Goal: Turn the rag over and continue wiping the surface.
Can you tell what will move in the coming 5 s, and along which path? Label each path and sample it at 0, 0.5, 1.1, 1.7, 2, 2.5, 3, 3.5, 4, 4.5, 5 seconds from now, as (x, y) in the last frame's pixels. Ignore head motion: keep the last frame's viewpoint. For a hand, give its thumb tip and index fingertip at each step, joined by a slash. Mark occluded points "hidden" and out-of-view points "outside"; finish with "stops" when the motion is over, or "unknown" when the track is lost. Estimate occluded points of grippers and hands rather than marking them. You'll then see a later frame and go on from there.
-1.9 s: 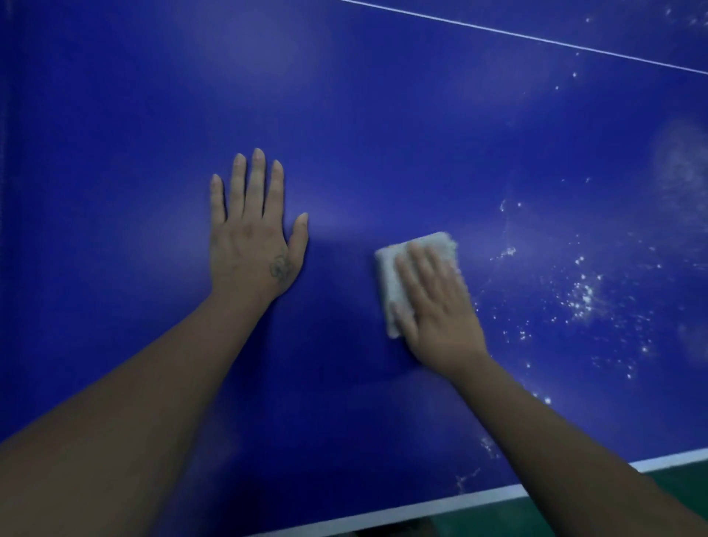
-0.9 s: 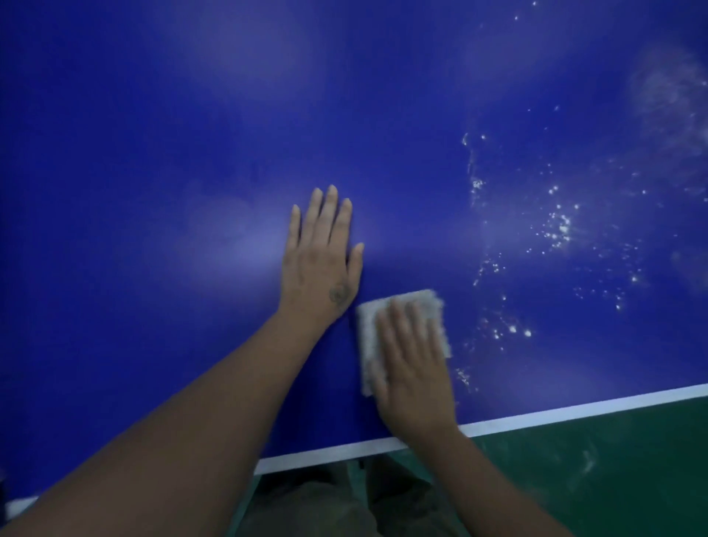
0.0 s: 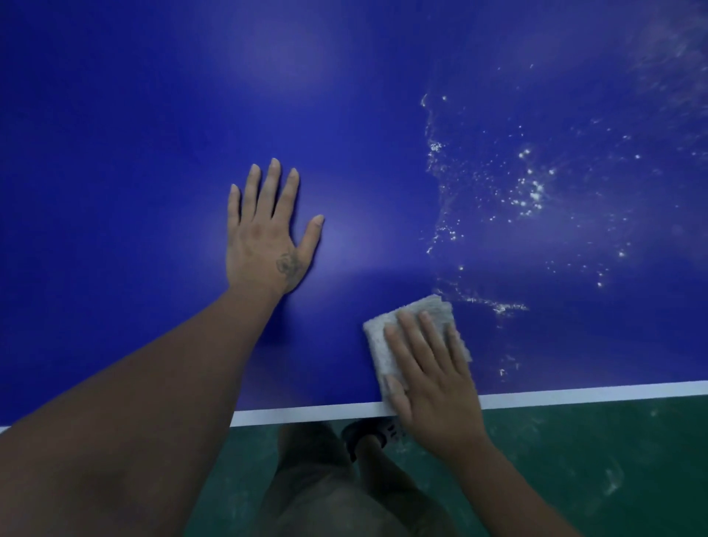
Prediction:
folded light blue rag: (417, 349) (407, 324) (459, 277) (389, 209) (455, 176) (412, 161) (398, 121) (421, 68) (472, 0) outside outside
left hand: (315, 214)/(285, 167) (313, 212)/(285, 167) (311, 210)/(284, 165) (305, 214)/(283, 168) (305, 216)/(282, 169) (305, 217)/(284, 171) (305, 217)/(285, 172) (360, 107)/(336, 68) (361, 112)/(339, 67) stops
right hand: (395, 370)/(398, 324) (385, 342)/(389, 297) (432, 287)/(448, 244) (366, 224)/(371, 180) (430, 183)/(456, 142) (387, 173)/(399, 128) (369, 132)/(378, 90) (395, 78)/(400, 40) (446, 7)/outside outside outside

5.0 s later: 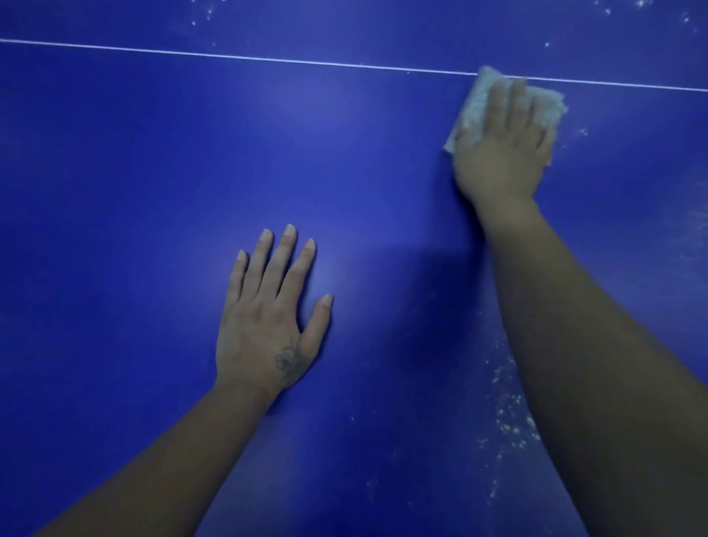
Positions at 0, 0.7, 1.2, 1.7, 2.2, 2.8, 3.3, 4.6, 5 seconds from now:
folded light blue rag: (507, 120) (522, 206) (500, 280) (409, 362) (358, 441) (483, 481) (498, 536) outside outside
left hand: (320, 291)/(300, 238) (314, 293)/(300, 238) (306, 292)/(301, 239) (305, 293)/(299, 240) (307, 293)/(301, 240) (272, 483)/(268, 418) (271, 499)/(265, 436) (438, 497)/(408, 431) (437, 494)/(408, 432)
right hand: (471, 121)/(508, 83) (488, 205)/(525, 167) (467, 276)/(512, 238) (375, 366)/(407, 315) (330, 455)/(340, 398) (442, 485)/(473, 436) outside/(489, 485) outside outside

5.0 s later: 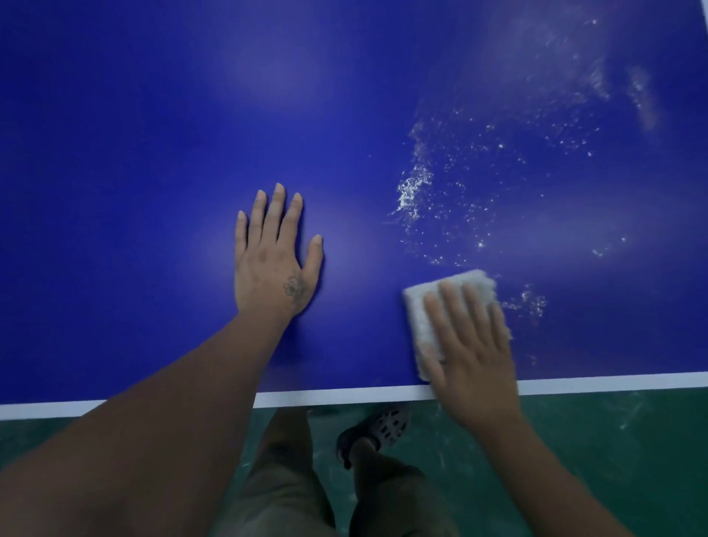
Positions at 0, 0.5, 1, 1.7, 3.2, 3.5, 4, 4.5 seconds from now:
folded light blue rag: (456, 323) (464, 245) (468, 195) (383, 173) (430, 1) outside outside outside
left hand: (313, 234)/(288, 192) (307, 231)/(289, 190) (303, 230)/(289, 190) (303, 231)/(288, 192) (333, 79)/(305, 43) stops
right hand: (430, 342)/(437, 295) (435, 259)/(454, 215) (441, 204)/(463, 165) (362, 188)/(363, 144) (404, 4)/outside outside outside outside

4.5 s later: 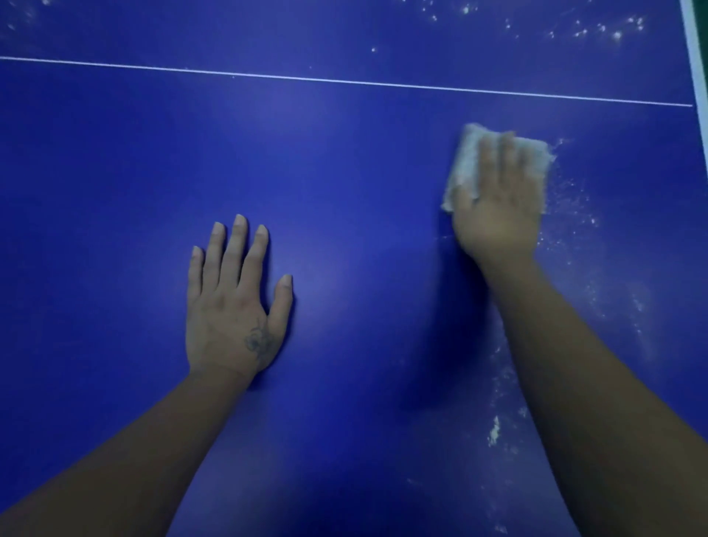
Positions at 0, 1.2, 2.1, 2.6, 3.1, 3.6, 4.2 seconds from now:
folded light blue rag: (498, 174) (509, 330) (498, 436) (420, 508) outside outside outside
left hand: (281, 274)/(252, 225) (283, 285)/(261, 234) (287, 439)/(265, 379) (285, 438)/(265, 382) (286, 444)/(268, 387) (416, 483)/(403, 427) (447, 459)/(422, 401)
right hand: (471, 175)/(498, 132) (480, 328)/(510, 283) (468, 432)/(505, 390) (385, 512)/(420, 457) outside outside outside

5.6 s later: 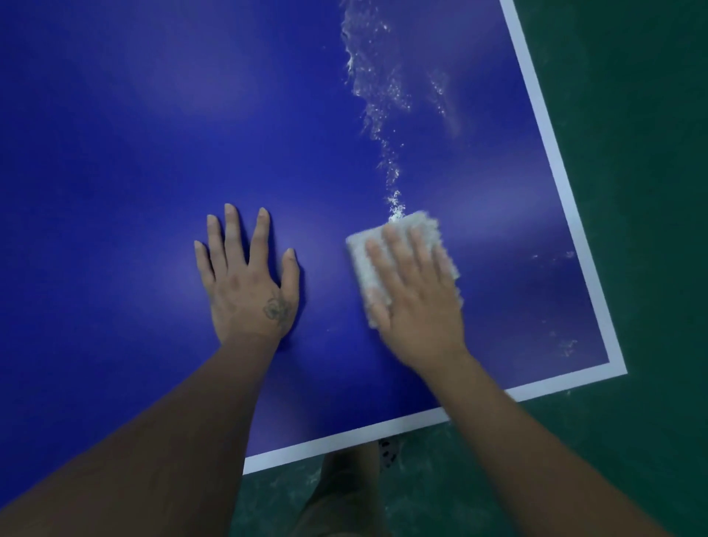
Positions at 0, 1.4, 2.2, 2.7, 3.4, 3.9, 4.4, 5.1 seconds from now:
folded light blue rag: (404, 270) (394, 153) (370, 110) (360, 46) outside outside outside (413, 8)
left hand: (283, 248)/(252, 210) (281, 247)/(251, 212) (291, 105)/(249, 79) stops
right hand: (378, 284)/(381, 237) (372, 172)/(371, 126) (346, 128)/(341, 83) (337, 63)/(332, 18) outside outside outside (392, 22)/outside

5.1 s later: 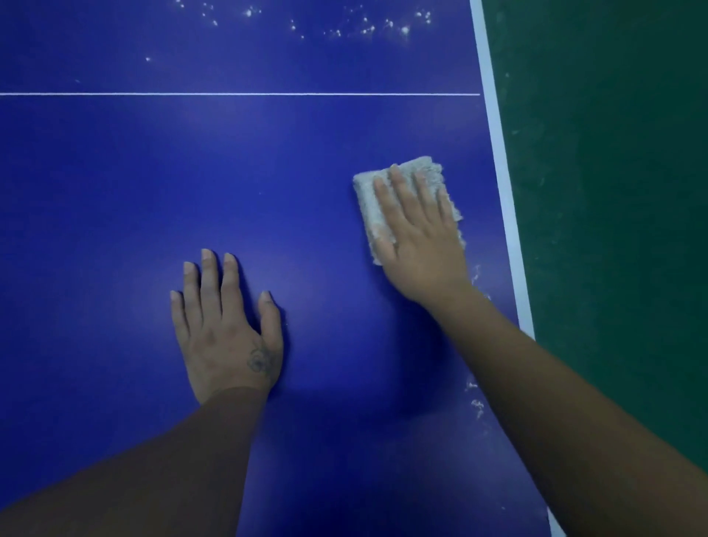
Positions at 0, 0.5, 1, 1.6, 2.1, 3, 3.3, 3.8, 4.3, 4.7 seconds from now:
folded light blue rag: (408, 210) (377, 272) (406, 304) (398, 300) (493, 255) (522, 332) (410, 399) (529, 422) (487, 325) (522, 392)
left hand: (255, 293)/(215, 257) (257, 294)/(215, 258) (259, 296)/(215, 258) (287, 387)/(251, 339) (299, 411)/(266, 359) (294, 409)/(266, 360) stops
right hand: (383, 223)/(388, 179) (354, 288)/(355, 239) (380, 322)/(383, 271) (373, 318)/(376, 269) (469, 262)/(490, 217) (508, 339)/(540, 298) (393, 422)/(393, 371) (492, 427)/(527, 381) (457, 327)/(485, 282) (496, 392)/(534, 350)

